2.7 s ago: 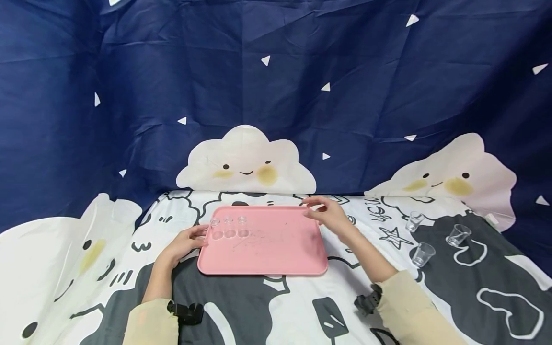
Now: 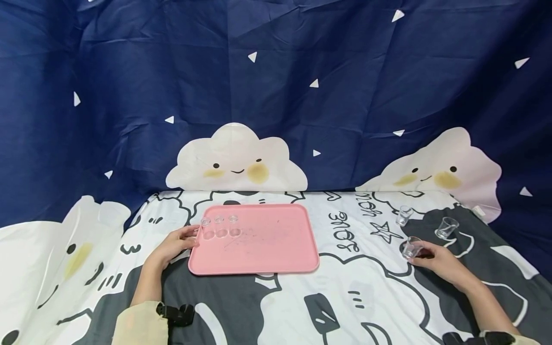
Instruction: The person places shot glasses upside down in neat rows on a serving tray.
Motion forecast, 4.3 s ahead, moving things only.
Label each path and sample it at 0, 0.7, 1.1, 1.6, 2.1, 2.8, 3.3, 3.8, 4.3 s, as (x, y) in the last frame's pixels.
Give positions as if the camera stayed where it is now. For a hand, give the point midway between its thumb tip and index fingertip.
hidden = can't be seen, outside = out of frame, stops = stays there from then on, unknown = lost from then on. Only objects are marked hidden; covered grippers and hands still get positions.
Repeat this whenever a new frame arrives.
clear shot glass: (411, 247) (406, 240) (396, 236) (375, 230) (354, 223) (318, 214) (292, 214) (275, 212) (263, 209)
right hand: (415, 252) (409, 244) (399, 239) (378, 232) (358, 226) (322, 219) (295, 217) (279, 216) (268, 214)

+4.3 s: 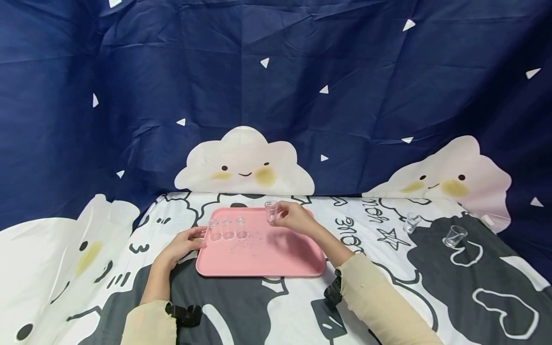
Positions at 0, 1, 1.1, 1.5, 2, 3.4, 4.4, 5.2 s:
clear shot glass: (272, 212) (263, 214) (263, 215) (263, 217) (260, 217) (255, 227) stops
right hand: (275, 217) (273, 217) (272, 217) (274, 217) (263, 214) (257, 221) (304, 197) (375, 193)

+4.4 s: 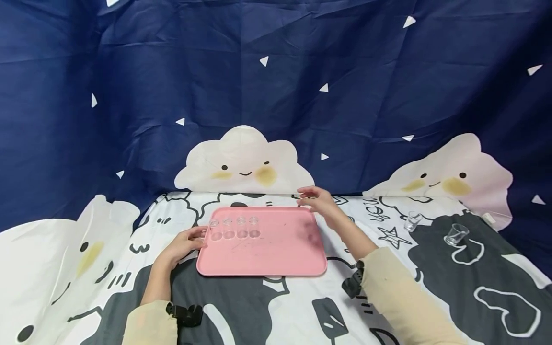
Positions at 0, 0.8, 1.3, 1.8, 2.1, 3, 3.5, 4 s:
right hand: (305, 196) (376, 191) (414, 201) (426, 206) (420, 214) (415, 227) (415, 227) (406, 221)

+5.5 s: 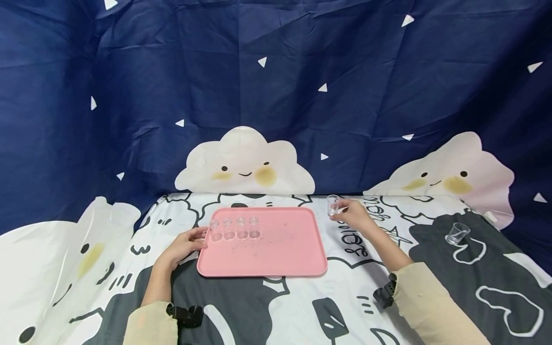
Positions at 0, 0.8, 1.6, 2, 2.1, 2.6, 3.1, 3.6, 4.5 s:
clear shot glass: (334, 206) (302, 209) (282, 214) (276, 219) (275, 220) (276, 218) (276, 218) (271, 225) (266, 227)
right hand: (338, 213) (306, 215) (287, 220) (287, 221) (288, 220) (286, 217) (279, 216) (274, 219) (270, 219)

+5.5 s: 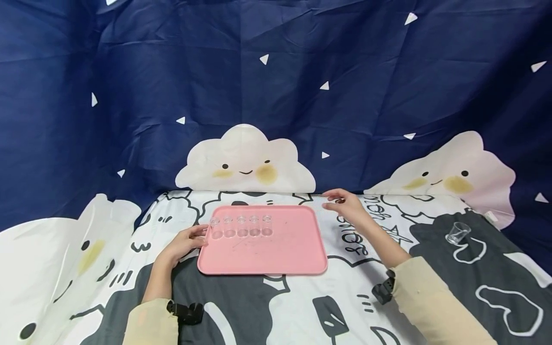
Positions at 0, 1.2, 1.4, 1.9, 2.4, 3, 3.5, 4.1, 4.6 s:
clear shot glass: (458, 233) (458, 233) (458, 233) (459, 233) (460, 233) (460, 234) (459, 233) (448, 225) (425, 215)
right hand: (330, 199) (451, 209) (460, 215) (470, 227) (463, 236) (462, 240) (463, 240) (449, 231) (423, 222)

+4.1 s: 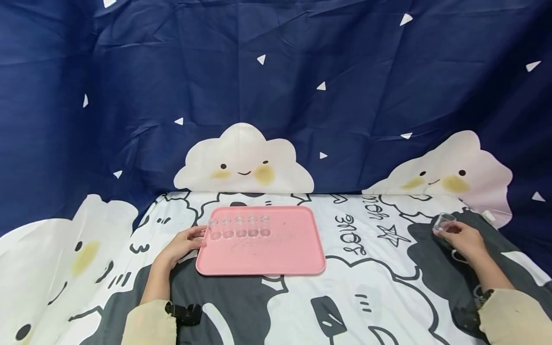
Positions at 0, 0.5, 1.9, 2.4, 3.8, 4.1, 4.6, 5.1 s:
clear shot glass: (443, 224) (420, 215) (365, 202) (349, 201) (301, 209) (294, 211) stops
right hand: (447, 230) (420, 221) (367, 209) (352, 207) (307, 214) (304, 213) (306, 211) (294, 209)

